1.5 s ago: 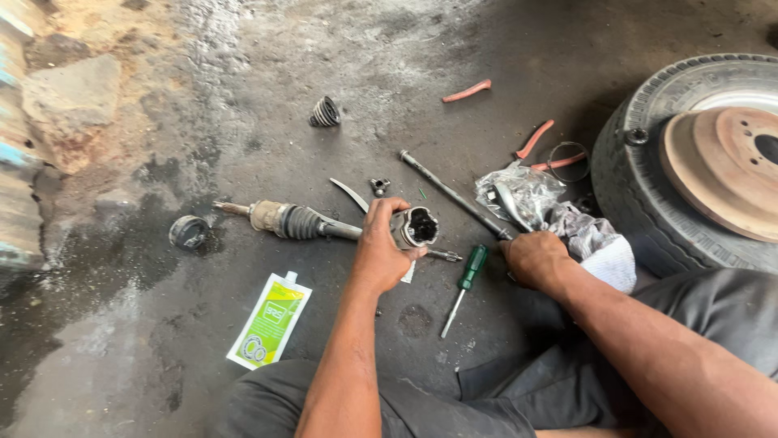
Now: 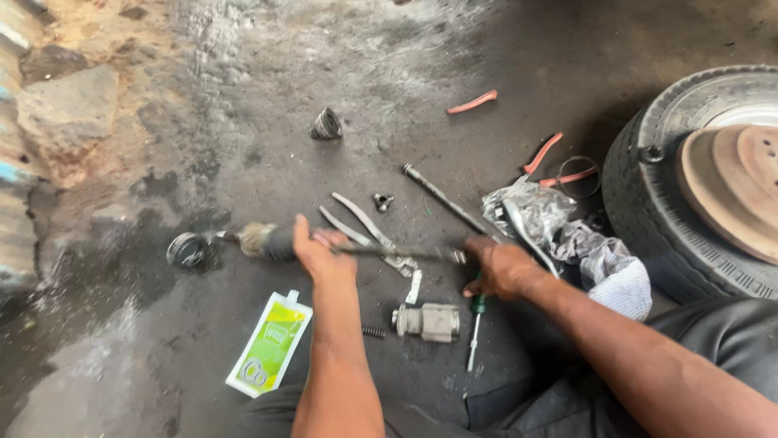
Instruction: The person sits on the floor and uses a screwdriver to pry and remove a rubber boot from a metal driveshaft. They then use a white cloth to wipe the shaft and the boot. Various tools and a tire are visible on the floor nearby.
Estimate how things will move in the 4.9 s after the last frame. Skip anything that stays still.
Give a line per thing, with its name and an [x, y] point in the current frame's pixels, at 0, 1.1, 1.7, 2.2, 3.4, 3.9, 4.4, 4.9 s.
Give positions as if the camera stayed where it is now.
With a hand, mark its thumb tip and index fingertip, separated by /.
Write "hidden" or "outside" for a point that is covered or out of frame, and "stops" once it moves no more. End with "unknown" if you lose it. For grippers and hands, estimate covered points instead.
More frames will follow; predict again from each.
metal driveshaft with rubber boot: [319, 246] [308, 265] [278, 258] [285, 267] [295, 249] [303, 271] [310, 262] [320, 262]
small gray piece of sandpaper: hidden [427, 256] [408, 256] [423, 253] [436, 260] [438, 255] stops
left hand: [299, 215]/[312, 229] [376, 233]/[383, 254] [341, 227]/[353, 249] [352, 228]/[355, 247] [367, 229]/[367, 251] [374, 240]/[373, 262] [382, 250]/[373, 269] [412, 258]/[385, 267]
right hand: [468, 295]/[468, 243] [437, 267]/[433, 255] [420, 278]/[421, 263] [426, 267]/[428, 254] [449, 259]/[450, 246] [436, 247]/[446, 251] [437, 247]/[443, 250] [440, 245]/[444, 243]

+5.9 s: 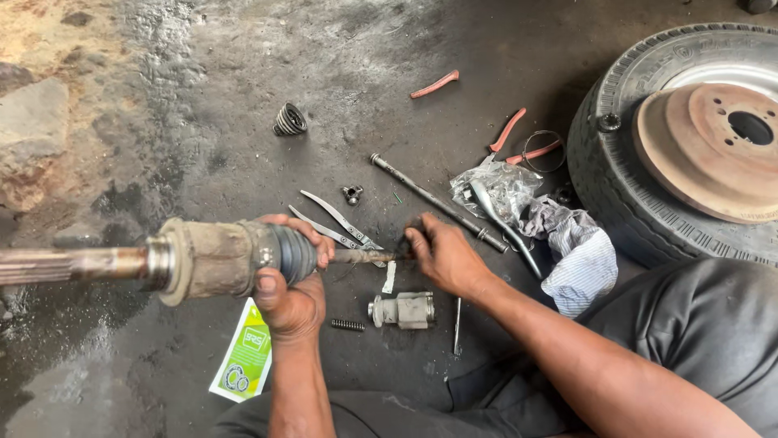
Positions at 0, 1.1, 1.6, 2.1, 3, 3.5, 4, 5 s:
metal driveshaft with rubber boot: [243, 258] [276, 254] [294, 222] [258, 242] [265, 212] [275, 232] [273, 233] [284, 215]
small gray piece of sandpaper: [408, 241] [410, 242] [413, 243] [418, 240] [425, 222] [418, 227] [424, 219] [425, 221]
left hand: [272, 287]/[279, 223] [325, 276]/[298, 215] [293, 266]/[278, 201] [338, 248]/[292, 204] [341, 225]/[335, 216] [344, 248]/[333, 219] [343, 245]/[316, 209] [359, 221]/[342, 217]
right hand: [410, 234]/[418, 236] [414, 243]/[418, 235] [418, 236]/[422, 228] [418, 235]/[421, 233] [423, 214]/[429, 206] [422, 221]/[425, 215] [423, 227]/[424, 221] [431, 225]/[433, 221]

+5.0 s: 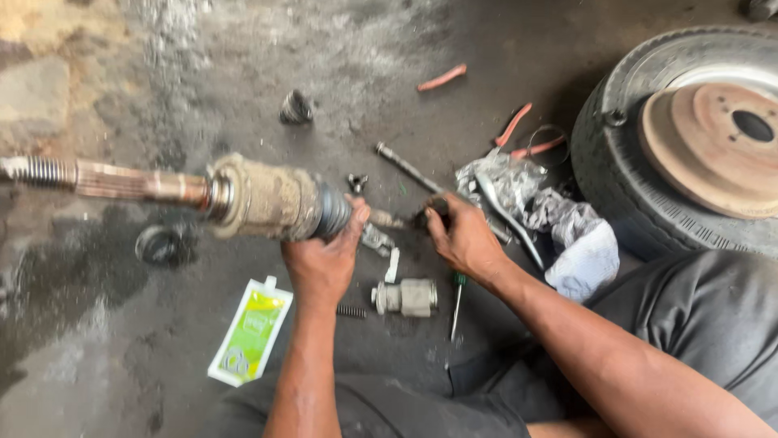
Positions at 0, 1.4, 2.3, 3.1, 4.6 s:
metal driveshaft with rubber boot: [292, 203] [317, 233] [303, 229] [301, 236] [285, 225]
small gray piece of sandpaper: [428, 213] [445, 211] [448, 218] [434, 219] [446, 216]
left hand: [367, 210]/[350, 206] [371, 247]/[356, 217] [363, 238]/[342, 208] [367, 246]/[337, 219] [356, 216]/[315, 203]
right hand: [434, 217]/[436, 213] [444, 206]/[446, 205] [442, 211]/[448, 204] [432, 216]/[440, 209] [438, 211]/[439, 207]

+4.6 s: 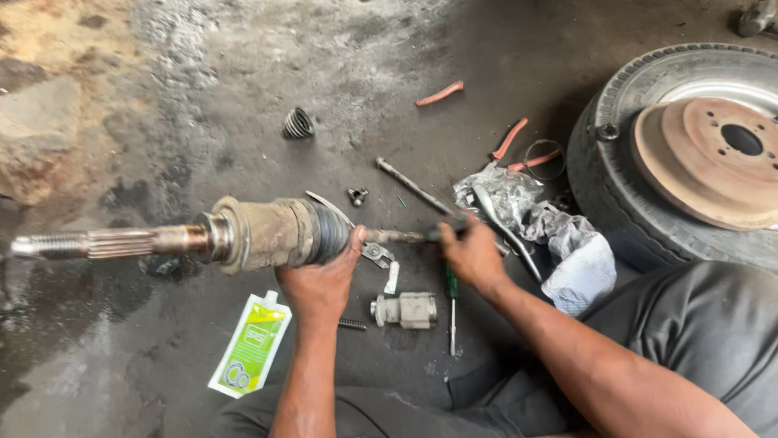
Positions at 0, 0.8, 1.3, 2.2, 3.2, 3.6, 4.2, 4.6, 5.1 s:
metal driveshaft with rubber boot: [287, 232] [281, 208] [303, 229] [299, 222] [302, 243] [293, 231] [299, 227] [298, 243] [305, 256]
small gray piece of sandpaper: [447, 227] [438, 223] [453, 228] [433, 221] [452, 233] [426, 232] [427, 216] [443, 226] [438, 222]
left hand: [358, 225]/[317, 212] [352, 231]/[267, 218] [368, 233]/[318, 212] [371, 235]/[341, 210] [372, 238]/[340, 218] [364, 228]/[327, 215] [369, 243]/[344, 218] [367, 239]/[337, 213] [378, 263]/[370, 234]
right hand: [439, 222]/[441, 218] [435, 221]/[435, 218] [443, 220]/[444, 221] [427, 218]/[430, 213] [442, 226]/[443, 230] [422, 234]/[421, 230] [422, 218]/[423, 217] [429, 220]/[431, 218] [426, 215]/[429, 227]

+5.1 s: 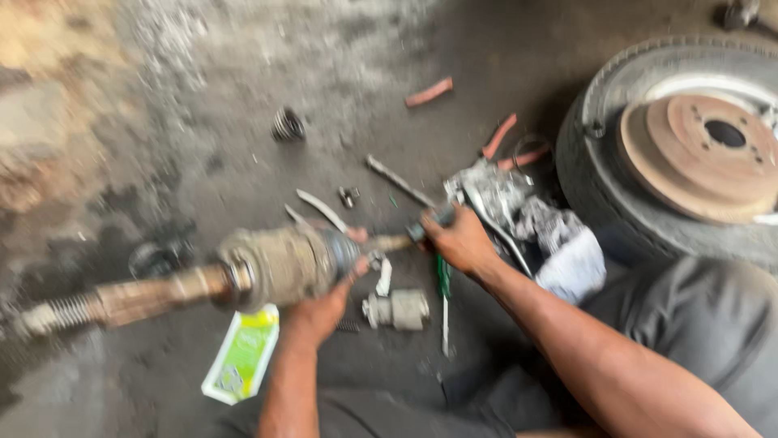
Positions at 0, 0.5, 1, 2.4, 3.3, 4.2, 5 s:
metal driveshaft with rubber boot: [298, 263] [291, 256] [301, 267] [288, 258] [291, 268] [276, 246] [284, 259]
small gray piece of sandpaper: [432, 223] [424, 215] [421, 219] [427, 222] [438, 236] [425, 232] [423, 238]
left hand: [371, 266]/[362, 239] [366, 268]/[361, 237] [369, 269]/[358, 239] [363, 270]/[357, 242] [362, 246]/[337, 236] [352, 236]/[327, 227] [360, 248]/[332, 235]
right hand: [419, 216]/[423, 228] [414, 214]/[416, 220] [414, 225]/[416, 225] [419, 224]/[418, 225] [426, 232]/[428, 231] [415, 235]/[418, 230] [413, 237]/[413, 234]

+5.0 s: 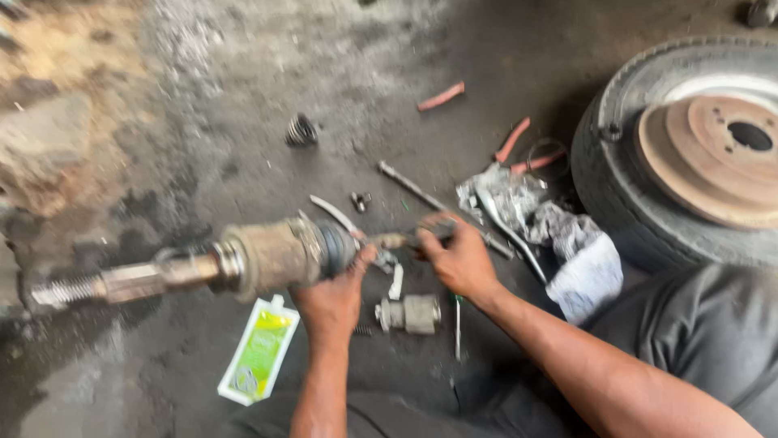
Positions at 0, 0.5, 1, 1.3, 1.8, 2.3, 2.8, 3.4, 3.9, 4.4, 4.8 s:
metal driveshaft with rubber boot: [292, 254] [302, 264] [299, 264] [292, 251] [312, 241] [313, 254] [311, 257] [303, 252] [310, 263] [315, 254] [299, 260]
small gray piece of sandpaper: [432, 234] [442, 228] [444, 234] [443, 235] [436, 219] [426, 218] [433, 222] [427, 218] [451, 228] [438, 222] [434, 234]
left hand: [369, 243]/[340, 230] [379, 251]/[354, 240] [385, 249]/[355, 245] [367, 254]/[333, 223] [375, 254]/[350, 236] [375, 260]/[371, 234] [379, 254]/[365, 224] [375, 251]/[337, 231] [380, 249]/[334, 230] [384, 254]/[345, 241] [372, 239]/[330, 231]
right hand: [421, 232]/[421, 230] [429, 225]/[430, 221] [430, 232]/[432, 233] [431, 230]/[432, 230] [427, 221]/[428, 220] [420, 225]/[421, 222] [419, 224]/[417, 220] [414, 221]/[415, 220] [438, 223]/[440, 222] [426, 221]/[426, 221] [420, 234]/[421, 228]

